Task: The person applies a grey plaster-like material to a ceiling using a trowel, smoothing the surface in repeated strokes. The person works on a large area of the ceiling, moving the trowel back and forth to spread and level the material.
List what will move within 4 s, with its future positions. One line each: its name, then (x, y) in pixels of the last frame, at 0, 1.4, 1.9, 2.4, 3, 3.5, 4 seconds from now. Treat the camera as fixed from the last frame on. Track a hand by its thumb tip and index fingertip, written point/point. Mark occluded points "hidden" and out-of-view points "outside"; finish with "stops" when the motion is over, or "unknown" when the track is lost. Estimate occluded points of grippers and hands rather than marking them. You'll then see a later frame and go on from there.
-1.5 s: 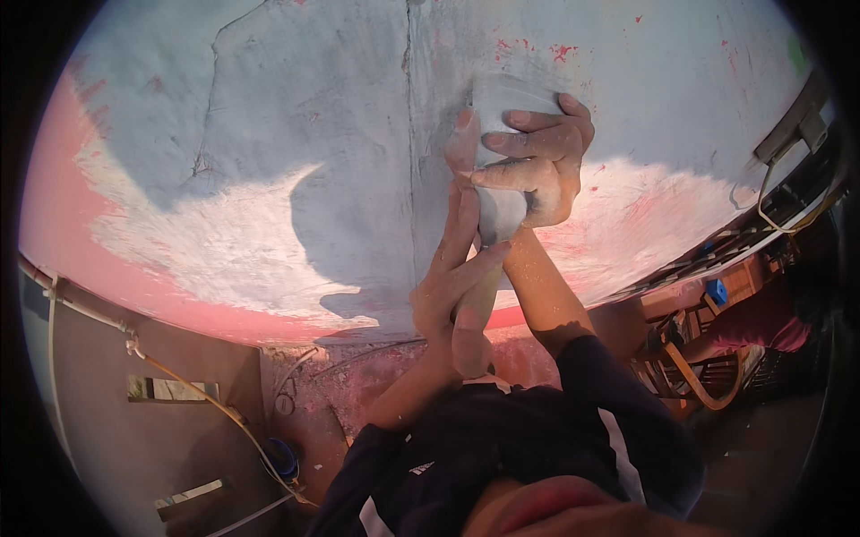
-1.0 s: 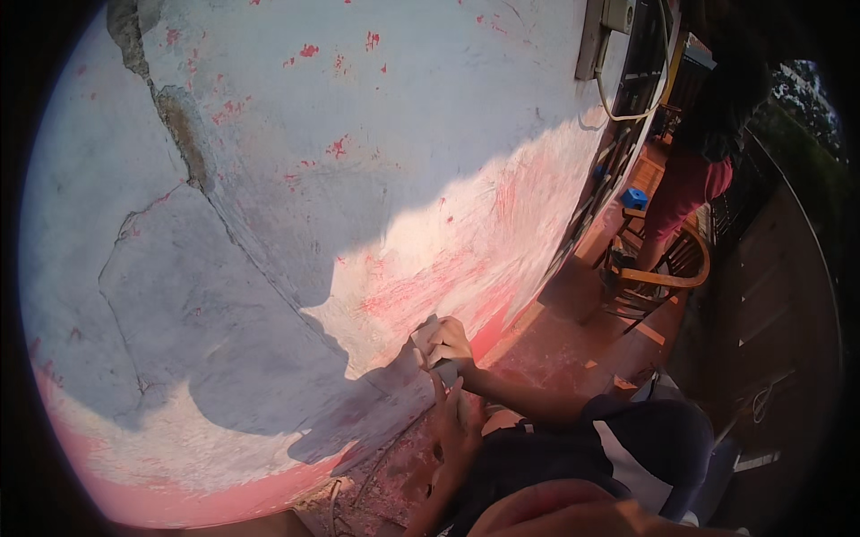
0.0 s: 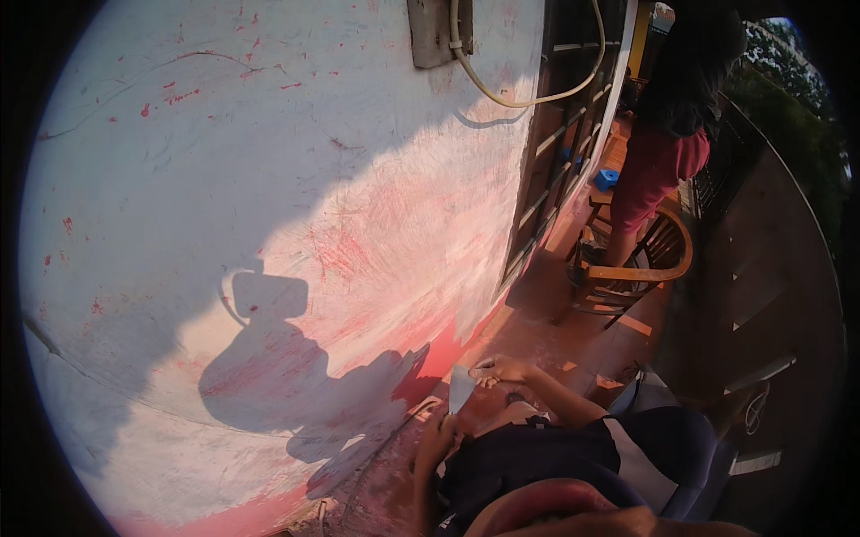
metal scraper with wooden handle: (460, 392) (550, 300) (548, 270) (556, 162) (547, 132) (543, 133) (540, 132)
left hand: (452, 416)/(455, 415) (546, 347)/(538, 346) (554, 300)/(556, 304) (569, 184)/(573, 186) (560, 151)/(561, 150) (557, 156)/(549, 151) (556, 157)/(542, 152)
right hand: (474, 375)/(473, 377) (553, 251)/(547, 246) (556, 262)/(544, 264) (555, 151)/(546, 157) (545, 122)/(539, 130) stops

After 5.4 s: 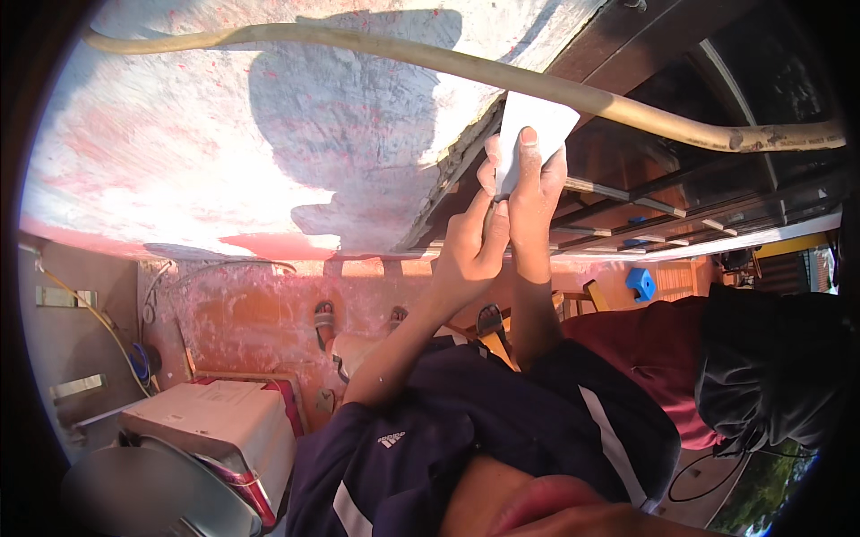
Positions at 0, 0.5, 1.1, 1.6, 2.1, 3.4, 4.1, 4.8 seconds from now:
metal scraper with wooden handle: (525, 148) (518, 151) (522, 149) (516, 153) (538, 122) (578, 92) (250, 304) (134, 274)
left hand: (502, 210)/(499, 175) (500, 208)/(493, 170) (493, 206)/(497, 187) (478, 198)/(492, 203) (490, 180)/(504, 186) (533, 158)/(541, 176) (254, 335)/(261, 330) (138, 312)/(129, 283)
right hand: (528, 132)/(516, 130) (523, 131)/(509, 133) (529, 131)/(521, 128) (520, 138)/(514, 132) (539, 117)/(534, 108) (582, 83)/(565, 88) (312, 302)/(312, 295) (138, 256)/(144, 260)

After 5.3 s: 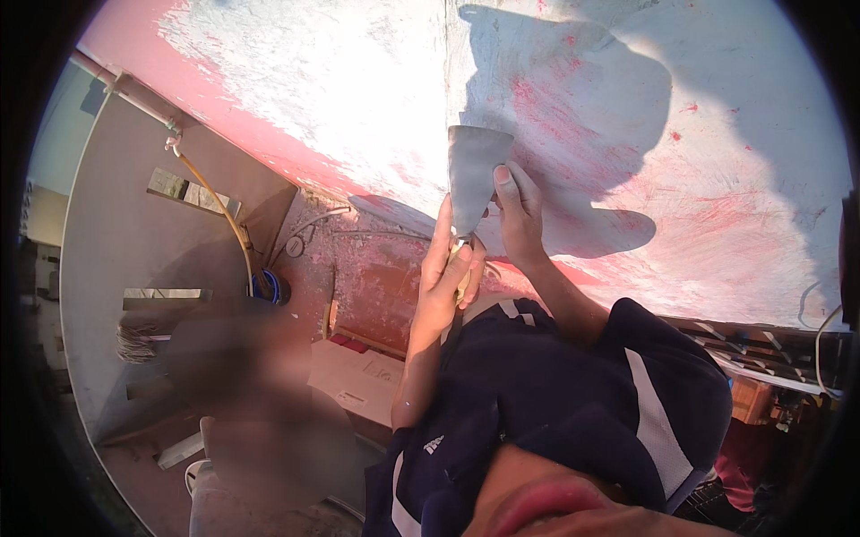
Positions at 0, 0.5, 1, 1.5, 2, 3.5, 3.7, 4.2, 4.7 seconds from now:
metal scraper with wooden handle: (472, 188) (457, 143) (452, 132) (504, 81) (534, 55) (544, 36) (506, 87) (506, 78) (498, 134)
left hand: (471, 247)/(450, 194) (435, 201)/(431, 146) (431, 193)/(422, 136) (470, 163)/(459, 101) (508, 147)/(487, 57) (493, 134)/(457, 67) (483, 176)/(434, 101) (483, 169)/(463, 96) (453, 201)/(480, 168)
right hand: (501, 170)/(481, 182) (481, 149)/(467, 146) (485, 135)/(467, 124) (541, 96)/(500, 98) (592, 62)/(535, 51) (601, 66)/(549, 38) (558, 87)/(512, 71) (563, 90)/(518, 82) (531, 137)/(508, 151)

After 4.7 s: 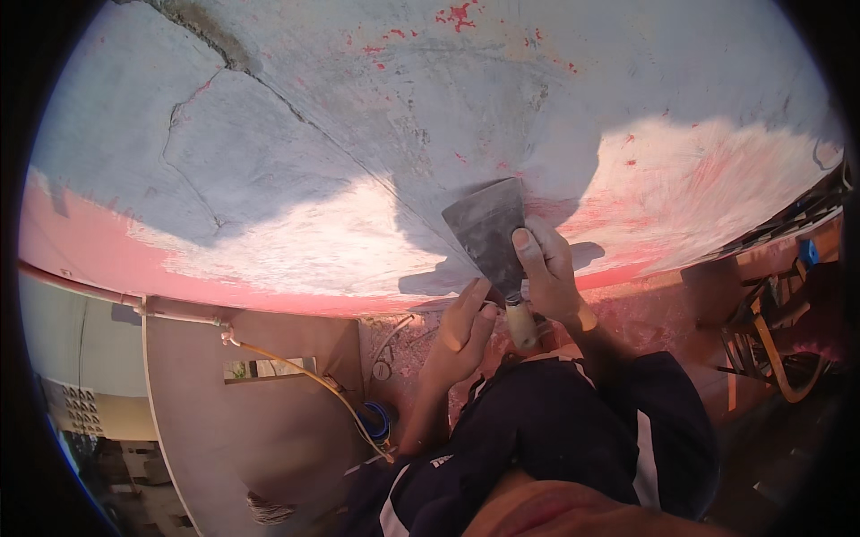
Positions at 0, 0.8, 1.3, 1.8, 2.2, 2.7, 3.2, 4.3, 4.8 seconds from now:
metal scraper with wooden handle: (494, 244) (485, 309) (416, 291) (414, 267) (410, 262) (415, 263) (424, 255) (423, 241) (388, 211)
left hand: (491, 312)/(497, 273) (472, 322)/(458, 298) (393, 253)/(403, 208) (392, 233)/(392, 195) (393, 229)/(390, 194) (409, 225)/(405, 192) (400, 212)/(408, 174) (404, 199)/(404, 151) (359, 172)/(368, 114)
right hand: (520, 234)/(510, 250) (492, 294)/(486, 310) (428, 273)/(404, 265) (443, 275)/(392, 247) (435, 279)/(389, 254) (441, 285)/(392, 257) (447, 272)/(399, 246) (445, 259)/(393, 235) (433, 241)/(372, 237)

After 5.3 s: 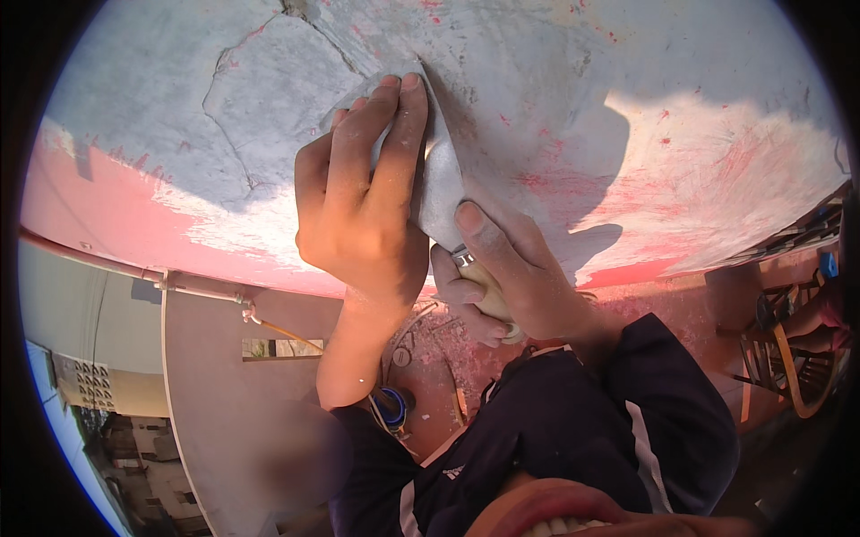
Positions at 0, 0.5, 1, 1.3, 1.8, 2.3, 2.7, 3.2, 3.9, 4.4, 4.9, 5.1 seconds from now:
metal scraper with wooden handle: (438, 185) (437, 197) (422, 166) (442, 183) (441, 189) (435, 168) (452, 171) (460, 174) (481, 160) (568, 267) (616, 320) (596, 285)
left hand: (416, 142)/(420, 86) (413, 143)/(414, 93) (388, 121)/(408, 62) (420, 136)/(421, 88) (417, 131)/(424, 79) (414, 125)/(419, 71) (425, 129)/(447, 74) (416, 114)/(452, 55) (439, 93)/(468, 29) (547, 271)/(555, 238) (575, 359)/(579, 358) (591, 341)/(595, 333)
right hand: (467, 204)/(413, 183) (464, 209)/(408, 206) (455, 190)/(414, 208) (468, 208)/(417, 186) (463, 196)/(415, 211) (470, 200)/(416, 210) (491, 193)/(444, 221) (480, 182)/(417, 200) (500, 162)/(468, 205) (591, 271)/(575, 280) (622, 345)/(619, 345) (598, 320)/(598, 312)

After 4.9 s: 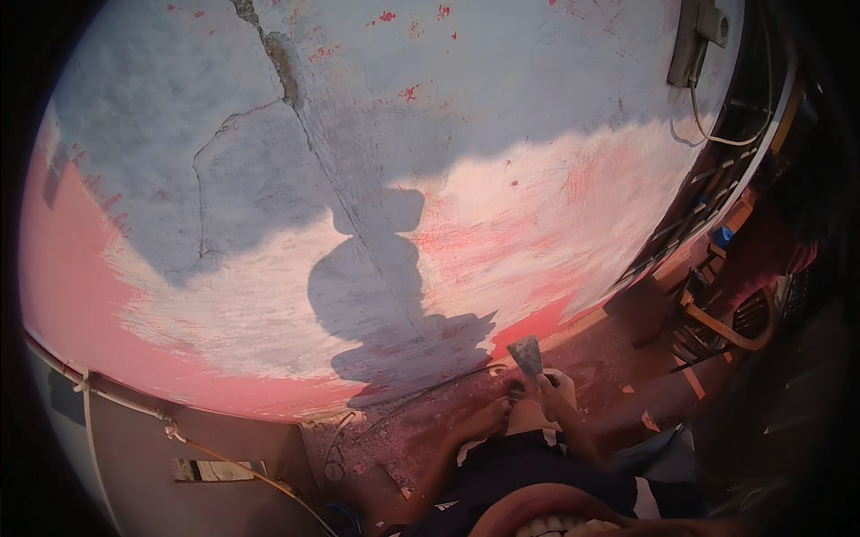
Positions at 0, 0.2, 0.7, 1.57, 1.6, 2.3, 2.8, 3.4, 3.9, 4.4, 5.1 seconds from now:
metal scraper with wooden handle: (528, 360) (498, 331) (468, 245) (429, 277) (429, 279) (419, 301) (403, 286) (412, 266) (509, 270) (479, 290) (475, 297)
left hand: (504, 403)/(507, 405) (511, 377)/(513, 373) (516, 310)/(481, 277) (465, 339)/(431, 308) (463, 340)/(431, 309) (448, 354)/(424, 320) (424, 339)/(411, 313) (430, 328)/(406, 297) (366, 352)/(376, 302) (405, 335)/(419, 292) (410, 334)/(417, 294)
right hand: (542, 377)/(540, 379) (510, 357)/(508, 353) (487, 228)/(478, 240) (436, 242)/(419, 256) (435, 246)/(418, 260) (429, 282)/(409, 290) (419, 271)/(398, 278) (430, 246)/(398, 245) (518, 244)/(502, 252) (483, 292)/(472, 287) (479, 298)/(470, 292)

